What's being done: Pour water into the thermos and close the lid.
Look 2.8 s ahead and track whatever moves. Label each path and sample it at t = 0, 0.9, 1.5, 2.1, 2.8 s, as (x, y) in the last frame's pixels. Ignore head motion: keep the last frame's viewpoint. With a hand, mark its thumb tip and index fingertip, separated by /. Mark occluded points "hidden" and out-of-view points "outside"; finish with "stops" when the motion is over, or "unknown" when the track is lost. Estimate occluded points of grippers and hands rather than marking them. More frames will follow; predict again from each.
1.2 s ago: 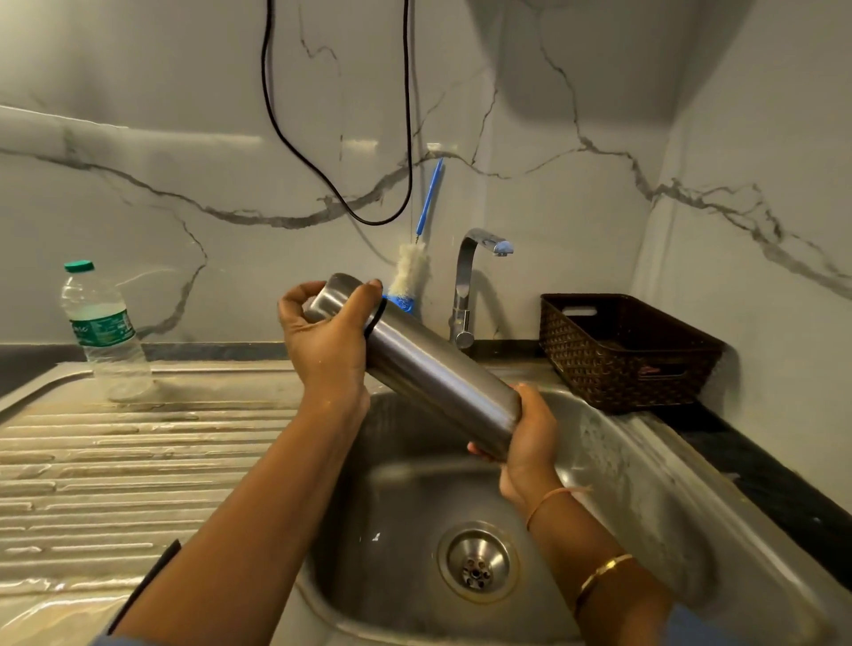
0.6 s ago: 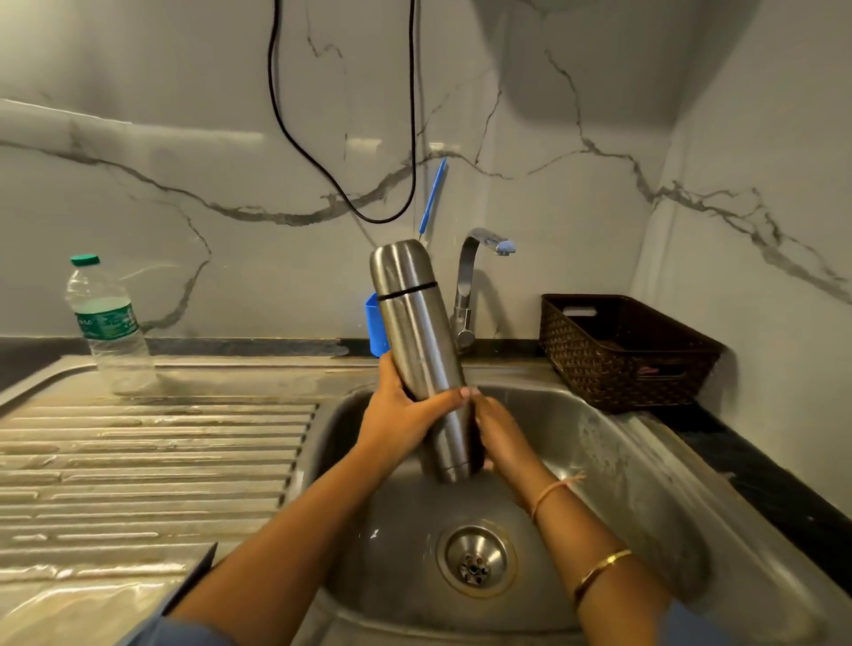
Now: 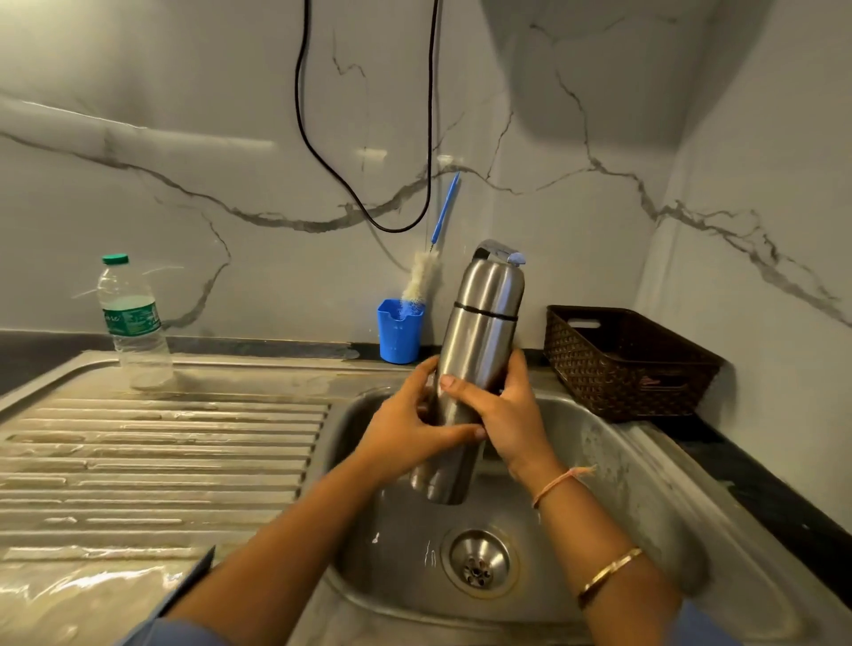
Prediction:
stainless steel thermos: (470, 376) (394, 226) (370, 254) (264, 292) (271, 310)
left hand: (483, 425)/(451, 351) (439, 337)/(381, 294) (386, 366)/(326, 303) (191, 410)/(186, 386) (194, 414)/(187, 394)
right hand: (444, 379)/(477, 340) (370, 239)/(398, 211) (335, 279)/(364, 242) (235, 314)/(270, 278) (250, 333)/(279, 299)

